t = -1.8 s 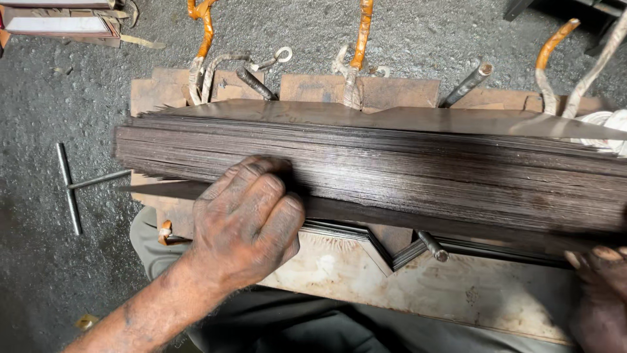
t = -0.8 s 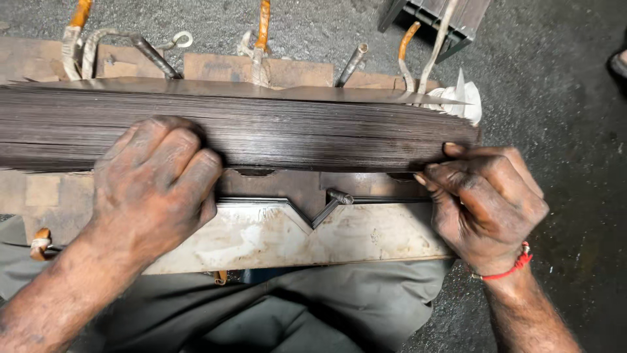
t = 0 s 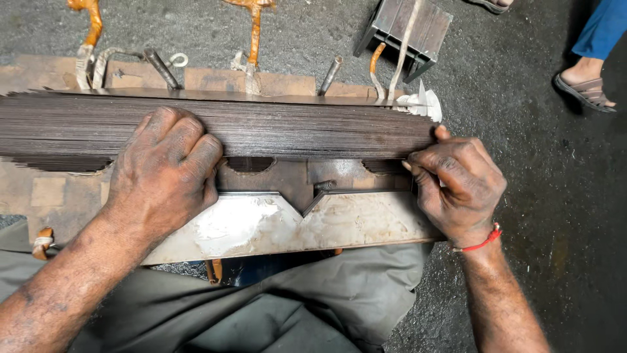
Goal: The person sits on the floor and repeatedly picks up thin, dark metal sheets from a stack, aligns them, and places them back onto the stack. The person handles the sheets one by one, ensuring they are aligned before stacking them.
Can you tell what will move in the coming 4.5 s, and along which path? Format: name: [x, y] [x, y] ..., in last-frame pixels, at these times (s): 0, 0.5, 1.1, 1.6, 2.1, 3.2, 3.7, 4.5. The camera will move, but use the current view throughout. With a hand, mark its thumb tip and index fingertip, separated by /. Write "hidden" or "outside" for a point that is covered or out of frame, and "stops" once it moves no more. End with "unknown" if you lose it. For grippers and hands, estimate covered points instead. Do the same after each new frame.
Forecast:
thin dark metal sheet: [229, 157] [231, 157] [279, 173] [280, 177] [281, 180] [279, 172] [276, 168] [268, 166]
small metal knife: hidden [451, 162] [381, 203] [330, 233] [330, 223] [295, 197] [292, 190] [292, 184]
left hand: [205, 168]/[213, 152] [205, 162]/[211, 152] [200, 175]/[199, 170] [199, 190]/[202, 175] [200, 188]/[202, 175] [200, 179]/[207, 163] [200, 171]/[206, 162] [208, 165]/[214, 158]
right hand: [420, 160]/[425, 160] [421, 172]/[442, 135] [393, 235]/[394, 213] [357, 253]/[350, 233] [352, 249]/[344, 220] [326, 235]/[311, 209] [325, 233]/[313, 211] [332, 221]/[305, 195]

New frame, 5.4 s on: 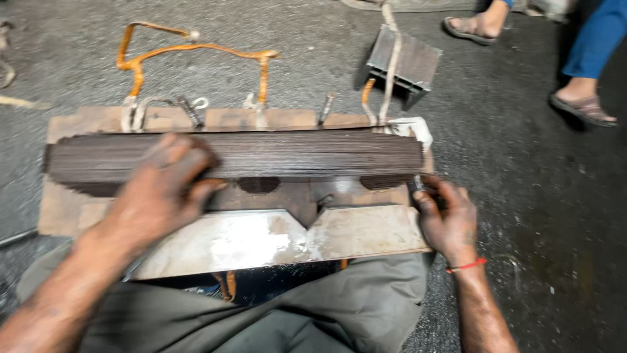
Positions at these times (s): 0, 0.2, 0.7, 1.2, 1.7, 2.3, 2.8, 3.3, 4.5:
thin dark metal sheet: [237, 176] [240, 177] [244, 181] [250, 191] [251, 192] [255, 186] [254, 176] [255, 182] hidden
left hand: [212, 185]/[204, 170] [176, 186]/[171, 171] [169, 197]/[179, 183] [176, 205]/[175, 188] [169, 200]/[174, 189] [185, 194]/[185, 190] [168, 192]/[168, 184] [169, 190]/[169, 187] [284, 266]/[306, 217]
right hand: [422, 195]/[431, 181] [428, 186]/[437, 178] [404, 181]/[412, 183] [407, 190]/[414, 189] [393, 188]/[396, 188] [355, 189]/[369, 187] [343, 180]/[352, 178] [348, 182]/[361, 184] [338, 255]/[322, 212]

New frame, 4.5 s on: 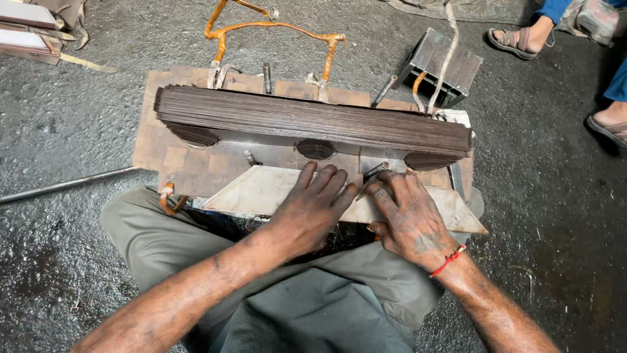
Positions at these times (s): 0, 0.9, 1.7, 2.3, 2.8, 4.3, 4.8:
thin dark metal sheet: [348, 209] [310, 204] [284, 223] [314, 208] [305, 165] [245, 133] [247, 133]
left hand: [326, 229]/[354, 187] [195, 169]/[146, 137] [193, 173]/[149, 134] [203, 186]/[182, 167] [179, 159]/[159, 154] [203, 159]/[174, 139] [199, 148]/[177, 130]
right hand: [376, 227]/[369, 185] [401, 202]/[385, 184] [383, 226]/[368, 203] [379, 239]/[365, 211] [443, 220]/[441, 191] [253, 156]/[247, 137] [263, 159]/[260, 140]

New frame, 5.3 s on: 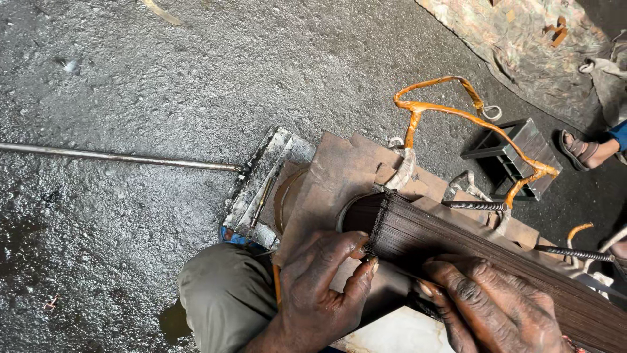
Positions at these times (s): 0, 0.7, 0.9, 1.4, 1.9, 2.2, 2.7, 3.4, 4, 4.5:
thin dark metal sheet: [490, 312] [494, 314] [512, 325] [489, 308] [459, 303] [469, 308] [447, 313] [455, 311] [460, 313] [454, 305]
left hand: [369, 262]/[360, 234] [360, 253]/[339, 210] [342, 247]/[332, 203] [302, 230]/[310, 228] [319, 252]/[301, 248] [332, 255]/[307, 247] [317, 266]/[292, 256] [308, 262]/[285, 253] [302, 259]/[281, 249] [295, 258]/[274, 249]
right hand: [438, 293]/[436, 264] [412, 282]/[414, 244] [455, 295]/[471, 267] [540, 336]/[573, 341] [536, 333]/[562, 338] [519, 326]/[550, 335] [513, 338]/[546, 348] [535, 333]/[556, 339] [534, 344]/[549, 349] [517, 327]/[549, 330]

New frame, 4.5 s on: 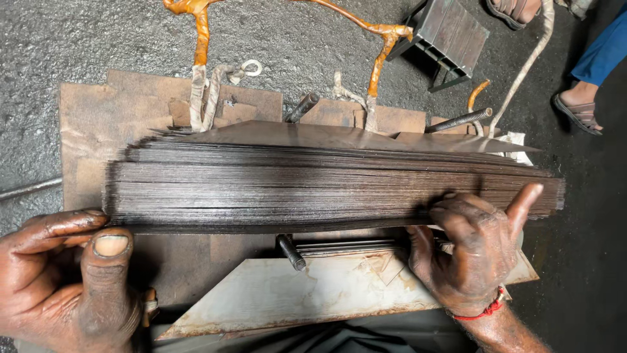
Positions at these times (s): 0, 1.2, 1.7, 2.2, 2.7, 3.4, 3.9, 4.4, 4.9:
thin dark metal sheet: [328, 227] [343, 217] [357, 211] [360, 212] [365, 213] [361, 206] hidden hidden hidden
thin dark metal sheet: [353, 288] [353, 288] [353, 288] [353, 288] [353, 288] [353, 288] [372, 258] [353, 257] [372, 199]
left hand: [116, 247]/[95, 246] [149, 236]/[124, 231] [183, 225]/[163, 217] [197, 226]/[182, 219] [200, 225]/[185, 223] [234, 205]/[207, 224] [261, 236]/[227, 222] [334, 308]/[356, 272] [323, 235]/[341, 212]
right hand: [413, 221]/[436, 213] [444, 231]/[469, 218] [456, 215]/[458, 212] [445, 229]/[452, 214] [451, 217]/[454, 221] [451, 208]/[464, 225] [430, 265]/[440, 248] [426, 288]/[420, 259] [509, 242]/[509, 236]

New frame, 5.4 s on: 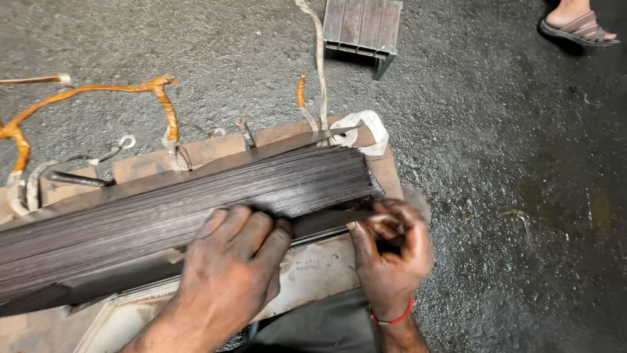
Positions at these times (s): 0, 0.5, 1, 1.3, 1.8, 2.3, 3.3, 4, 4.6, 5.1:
thin dark metal sheet: [186, 257] [202, 263] [209, 259] [213, 258] [211, 254] [212, 257] [160, 245] [237, 237] [250, 262] [244, 269]
left hand: [273, 258]/[284, 225] [300, 247]/[309, 211] [318, 246]/[325, 206] [319, 241]/[326, 204] [310, 239]/[319, 206] [325, 245]/[328, 215] [249, 245]/[234, 217] [150, 259]/[132, 252] [132, 270]/[133, 275] [155, 285]/[144, 284]
right hand: [357, 222]/[385, 209] [374, 214]/[386, 206] [374, 219]/[383, 206] [372, 218]/[383, 208] [367, 216]/[380, 204] [365, 217]/[379, 203] [399, 210]/[410, 207] [364, 208]/[358, 205] unknown

